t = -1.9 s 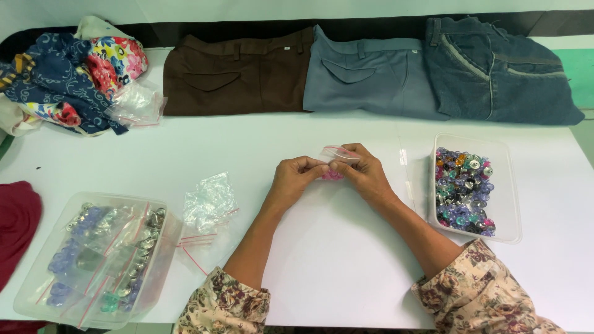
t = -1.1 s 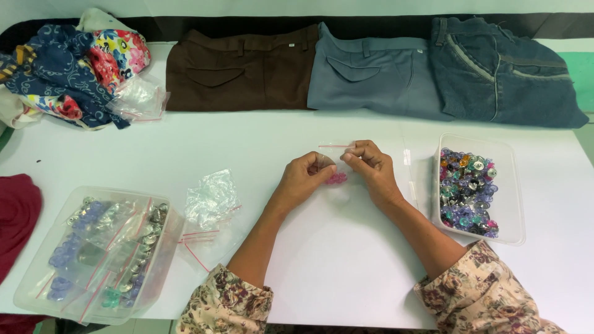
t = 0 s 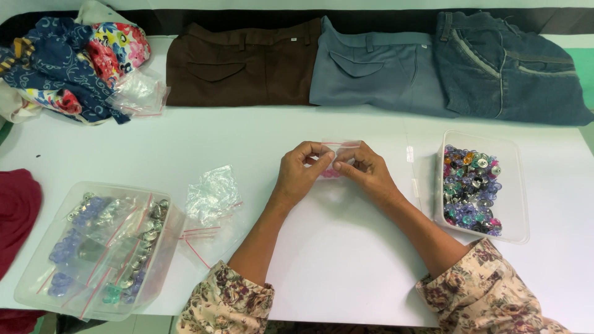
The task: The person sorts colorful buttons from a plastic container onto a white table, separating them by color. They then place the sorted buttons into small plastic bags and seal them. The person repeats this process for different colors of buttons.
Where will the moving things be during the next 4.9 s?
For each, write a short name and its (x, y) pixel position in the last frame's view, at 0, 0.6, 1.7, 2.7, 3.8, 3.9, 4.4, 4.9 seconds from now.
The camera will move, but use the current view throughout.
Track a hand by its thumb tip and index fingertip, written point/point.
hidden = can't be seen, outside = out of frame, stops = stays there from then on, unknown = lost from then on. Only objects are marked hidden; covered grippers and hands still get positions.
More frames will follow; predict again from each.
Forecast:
small zip bag of pink buttons: (335, 161) (333, 159) (336, 171) (163, 213) (77, 250) stops
left hand: (333, 156)/(330, 156) (329, 153)/(325, 152) (333, 156)/(330, 157) (101, 212)/(97, 209) (311, 236)/(311, 229) (361, 230)/(359, 219) (434, 215)/(435, 184) (443, 193)/(437, 168)
right hand: (335, 168)/(335, 167) (343, 158)/(344, 157) (346, 154)/(345, 155) (145, 189)/(150, 183) (335, 224)/(328, 218) (395, 213)/(391, 209) (466, 235)/(469, 203) (503, 188)/(476, 184)

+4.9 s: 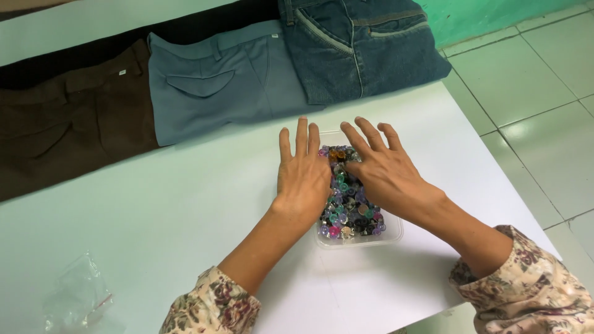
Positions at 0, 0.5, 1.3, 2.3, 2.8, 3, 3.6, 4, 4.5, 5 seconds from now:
pink button: hidden hidden hidden hidden (245, 208) (236, 219) (232, 220) stops
pink button: hidden hidden hidden hidden (262, 213) (243, 224) (240, 222) stops
left hand: (327, 192)/(315, 167) (322, 209)/(317, 195) (327, 208)/(312, 197) (312, 164)/(309, 155) (243, 215)/(238, 207) (234, 225)/(231, 217) (270, 201)/(268, 190) (314, 177)/(308, 168) stops
right hand: (375, 172)/(354, 173) (352, 203)/(341, 188) (352, 199)/(352, 190) (335, 157)/(333, 150) (264, 214)/(263, 208) (244, 223)/(244, 217) (298, 183)/(294, 176) (328, 164)/(321, 160) (329, 170)/(327, 161) (342, 172)/(344, 164)

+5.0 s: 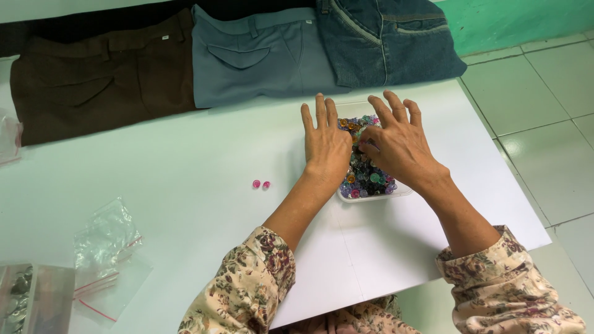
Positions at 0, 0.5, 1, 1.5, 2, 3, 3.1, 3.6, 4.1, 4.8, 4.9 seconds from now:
pink button: hidden hidden hidden (331, 156) (260, 208) stops
pink button: hidden hidden hidden (346, 159) (268, 208) stops
pink button: hidden hidden hidden hidden hidden hidden hidden (394, 137) (388, 138) (278, 222) (272, 227)
left hand: (340, 152)/(336, 146) (339, 149)/(336, 144) (342, 144)/(337, 140) (327, 162)/(323, 152) (259, 213)/(255, 206) (361, 143)/(362, 139) (362, 136)/(362, 135) (369, 135)/(368, 131) (372, 133)/(370, 130) (261, 230)/(259, 225) (261, 232)/(259, 226)
right hand: (364, 150)/(367, 143) (367, 152)/(366, 145) (364, 155)/(364, 148) (351, 166)/(349, 153) (273, 210)/(273, 205) (385, 147)/(383, 141) (382, 147)/(379, 139) (399, 142)/(399, 135) (392, 142)/(392, 135) (283, 221)/(276, 215) (276, 226)/(271, 222)

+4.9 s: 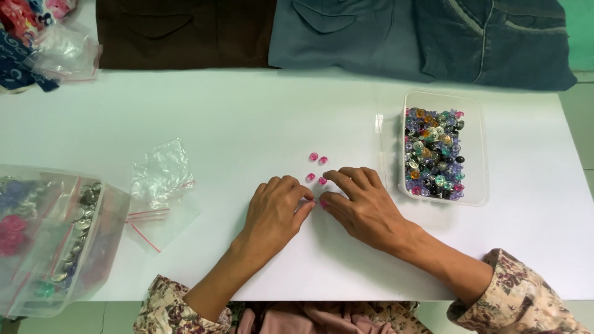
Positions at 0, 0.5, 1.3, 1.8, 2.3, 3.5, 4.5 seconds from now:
pink button: hidden hidden hidden (453, 123) (419, 164) hidden hidden
left hand: (310, 204)/(308, 198) (344, 181)/(341, 171) (408, 145)/(404, 136) (406, 148)/(406, 138) (390, 160)/(377, 169) (392, 178)/(399, 190) (402, 184)/(409, 196)
right hand: (327, 202)/(323, 196) (371, 181)/(371, 171) (463, 119)/(461, 120) (460, 137)/(458, 134) (421, 160)/(423, 161) (459, 183)/(456, 173) (459, 168)/(459, 180)

